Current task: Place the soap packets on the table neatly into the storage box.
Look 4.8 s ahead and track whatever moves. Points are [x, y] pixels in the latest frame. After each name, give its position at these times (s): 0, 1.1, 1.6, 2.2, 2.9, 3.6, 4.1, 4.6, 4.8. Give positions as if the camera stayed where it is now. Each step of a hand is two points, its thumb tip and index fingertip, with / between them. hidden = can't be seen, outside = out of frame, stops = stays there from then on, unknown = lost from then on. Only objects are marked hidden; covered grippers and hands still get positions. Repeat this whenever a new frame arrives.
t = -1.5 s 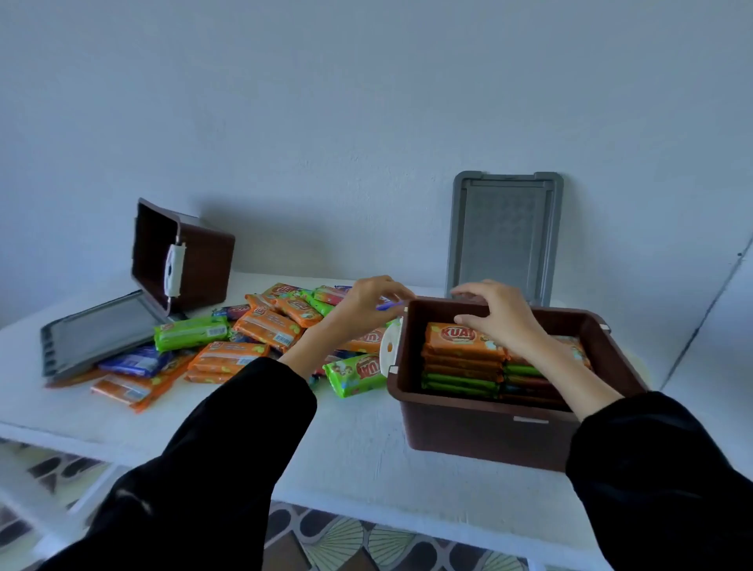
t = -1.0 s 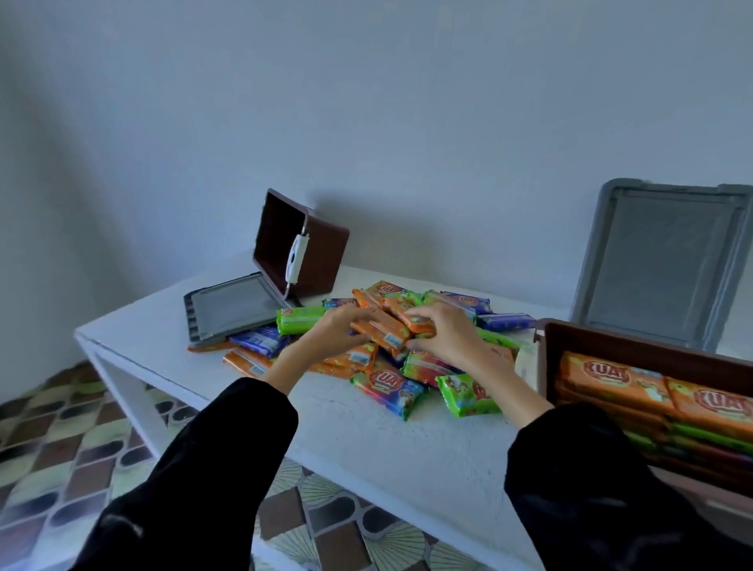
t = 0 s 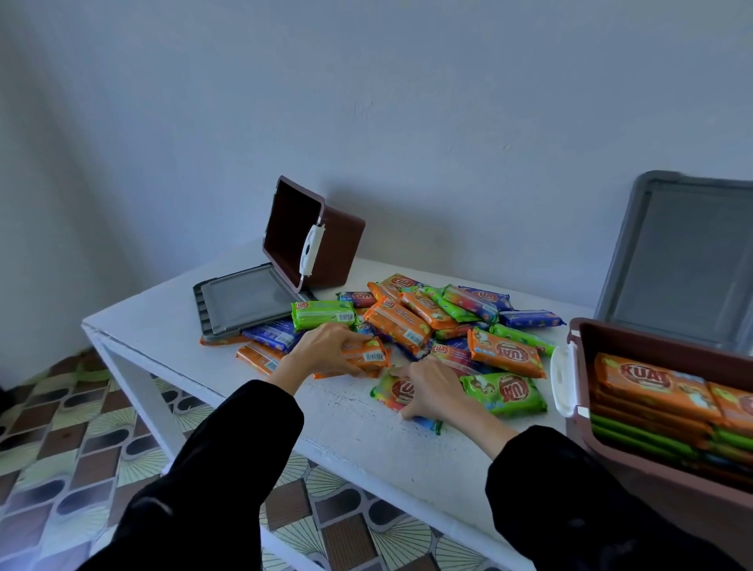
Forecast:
orange soap packet: [356, 356] [693, 408] [686, 465] [662, 483] [639, 469] stops
rainbow soap packet: [404, 398] outside outside [748, 517] outside stops
orange soap packet: [397, 323] [397, 323] [397, 323] [397, 323] [397, 323] [397, 323] [392, 340] [481, 281] [523, 296]
orange soap packet: [506, 352] [506, 352] [506, 352] [506, 352] [506, 352] [506, 352] [488, 349] [564, 286] [561, 329]
left hand: [369, 371]/[370, 331] [691, 446]/[697, 385] [690, 502]/[681, 440] [654, 506]/[653, 455] [656, 342]/[638, 337] [400, 344]/[419, 310] [391, 356]/[410, 318] [488, 299]/[496, 262] [534, 314]/[536, 281]
right hand: [395, 415]/[402, 374] outside/[731, 391] outside/[717, 458] outside/[708, 474] [692, 385]/[660, 348] [501, 376]/[457, 323] [486, 368]/[444, 329] [575, 268]/[547, 231] [560, 304]/[534, 274]

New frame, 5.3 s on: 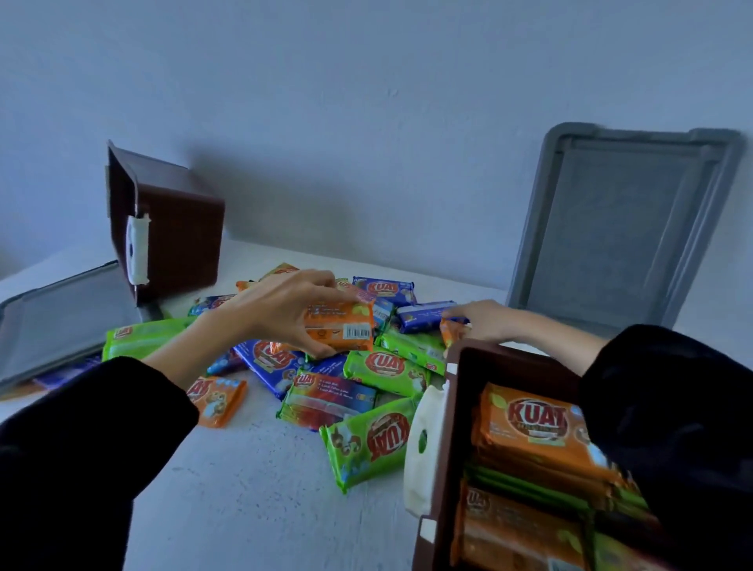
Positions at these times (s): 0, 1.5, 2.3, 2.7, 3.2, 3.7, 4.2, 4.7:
orange soap packet: [335, 326] [381, 287] [548, 470] [523, 521] [523, 533] [521, 532] [525, 532] [528, 535]
orange soap packet: [453, 332] [465, 327] [572, 459] outside outside outside outside outside
left hand: [344, 349]/[364, 293] [383, 296]/[403, 262] [595, 536]/[617, 433] [541, 568]/[556, 486] [542, 565]/[570, 482] [542, 569]/[567, 487] outside/[577, 491] outside/[578, 488]
right hand: [447, 341]/[442, 315] [442, 342]/[442, 300] unknown

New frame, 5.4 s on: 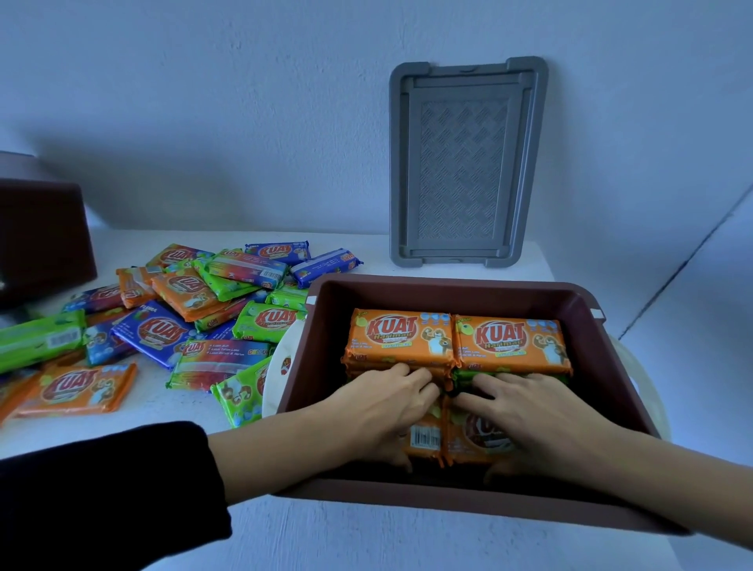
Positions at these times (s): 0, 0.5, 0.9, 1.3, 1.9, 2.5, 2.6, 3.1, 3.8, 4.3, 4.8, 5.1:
orange soap packet: [418, 433] [395, 424] [395, 424] [395, 424] [395, 424] [395, 424] [395, 424] [395, 424] hidden hidden hidden hidden
orange soap packet: [485, 433] [501, 431] [501, 431] [501, 431] [501, 431] [501, 431] [501, 431] [501, 431] hidden hidden hidden hidden
orange soap packet: [186, 292] [186, 292] [186, 292] [189, 287] [170, 308] [153, 282] [160, 268] [323, 256] [409, 418] [413, 426] [414, 423] [392, 419]
rainbow soap packet: [247, 270] [247, 270] [247, 270] [239, 261] [246, 270] [251, 239] [259, 226] [438, 247] [493, 425] [485, 432] [486, 430] [514, 422]
left hand: [415, 450]/[438, 381] [410, 315]/[408, 297] [216, 241]/[210, 217] [202, 311]/[191, 251] [164, 342]/[187, 276] [162, 304]/[172, 252] [170, 289]/[180, 235] [329, 291]/[354, 227] [391, 485]/[412, 401] [388, 484]/[406, 398] [419, 445]/[434, 374] [411, 363]/[403, 331]
right hand: [470, 459]/[434, 386] [434, 337]/[415, 310] [282, 248]/[268, 225] [231, 282]/[220, 244] [236, 287]/[215, 255] [245, 260]/[216, 220] [254, 246]/[222, 202] [420, 281]/[378, 196] [496, 445]/[447, 375] [487, 458]/[443, 383] [482, 454]/[441, 384] [447, 388]/[421, 338]

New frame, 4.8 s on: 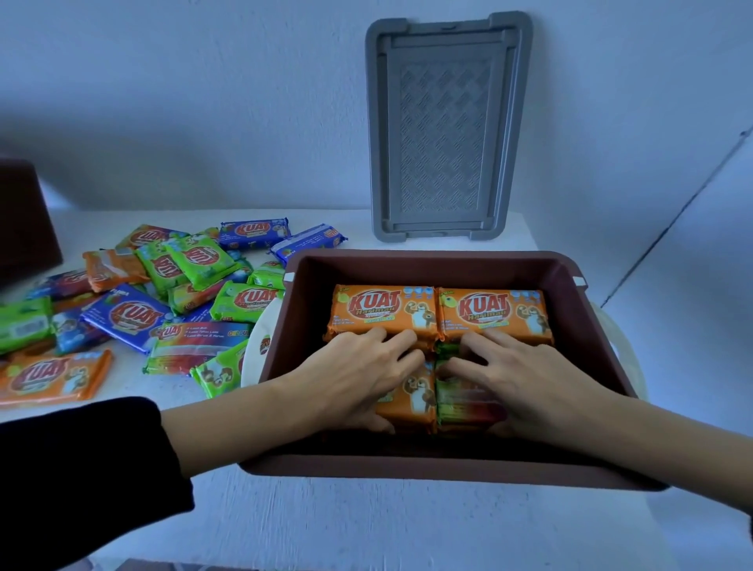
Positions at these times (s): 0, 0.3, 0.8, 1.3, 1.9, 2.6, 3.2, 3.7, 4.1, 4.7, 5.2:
orange soap packet: [400, 397] [378, 394] [378, 394] [378, 394] [378, 394] [378, 394] [378, 394] hidden hidden hidden hidden
rainbow soap packet: [471, 400] [498, 391] [498, 391] [498, 391] [498, 391] [498, 391] hidden hidden hidden hidden hidden
green soap packet: [201, 259] [201, 259] [201, 259] [209, 262] [198, 270] [233, 213] [381, 373] [398, 383] [396, 386] [374, 390] [374, 390]
green soap packet: [268, 278] [268, 278] [268, 278] [268, 278] [275, 271] [322, 198] [484, 380] [486, 391] [485, 392] [495, 393] [495, 393]
left hand: [404, 417]/[419, 347] [392, 336]/[384, 305] [204, 216]/[210, 196] [192, 280]/[229, 244] [204, 288]/[226, 247] [251, 234]/[280, 180] [398, 414]/[423, 332] [402, 433]/[416, 353] [422, 426]/[415, 361] [232, 213]/[241, 207] [202, 290]/[208, 257]
right hand: [467, 423]/[425, 357] [430, 360]/[403, 311] [262, 226]/[244, 194] [266, 297]/[245, 266] [272, 295]/[251, 263] [331, 239]/[284, 185] [486, 422]/[423, 365] [474, 428]/[430, 355] [468, 424]/[428, 358] [317, 256]/[295, 223] [224, 304]/[212, 262]

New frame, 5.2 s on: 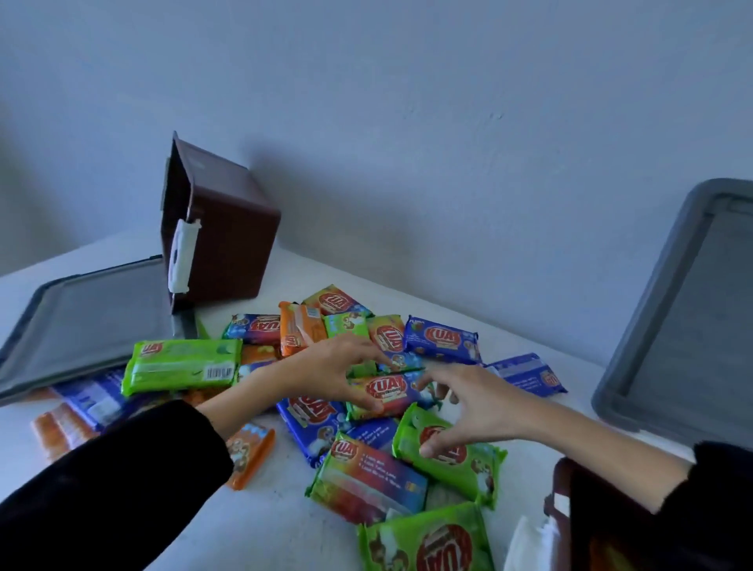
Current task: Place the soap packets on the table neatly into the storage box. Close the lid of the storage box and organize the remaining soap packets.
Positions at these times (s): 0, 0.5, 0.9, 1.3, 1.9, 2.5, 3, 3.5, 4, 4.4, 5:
rainbow soap packet: [391, 391] [388, 392] [395, 397] [389, 404] [401, 393] [587, 430] outside outside outside hidden hidden
green soap packet: [448, 452] [451, 446] [490, 446] [498, 452] [507, 416] outside outside outside outside hidden hidden
large gray box lid: [700, 318] [700, 318] [700, 318] [700, 318] [700, 318] [700, 318] [700, 318] [700, 318] [700, 318] [700, 318] outside
left hand: [386, 407]/[397, 361] [393, 413]/[406, 374] [410, 419]/[404, 390] [410, 419]/[422, 386] [417, 417]/[437, 375] [634, 497]/[656, 410] outside outside outside [697, 364]/[720, 273] [710, 347]/[749, 230]
right hand: [416, 448]/[405, 374] [454, 477]/[419, 406] [503, 475]/[455, 415] [507, 485]/[459, 420] [510, 449]/[465, 384] outside/[704, 418] outside outside outside outside outside

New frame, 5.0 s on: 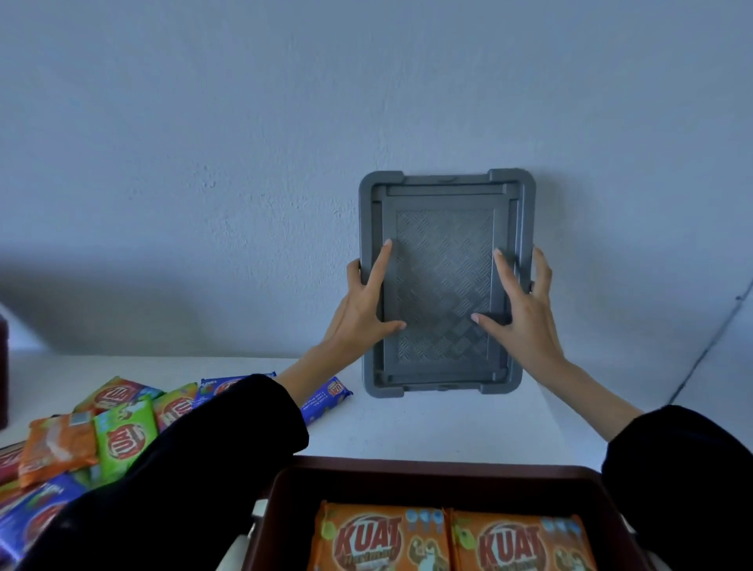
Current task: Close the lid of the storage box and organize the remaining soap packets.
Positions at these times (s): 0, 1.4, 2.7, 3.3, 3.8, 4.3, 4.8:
large gray box lid: [445, 283] outside [459, 553] [449, 543] [444, 545] [440, 545] [447, 550]
left hand: [405, 323]/[386, 238] outside/[338, 541] outside/[341, 552] outside/[341, 491] outside/[341, 492] outside/[333, 492] outside/[274, 478]
right hand: [473, 311]/[501, 245] outside/[536, 560] outside/[553, 495] outside/[593, 538] outside/[636, 531] outside/[572, 554] outside/[569, 558]

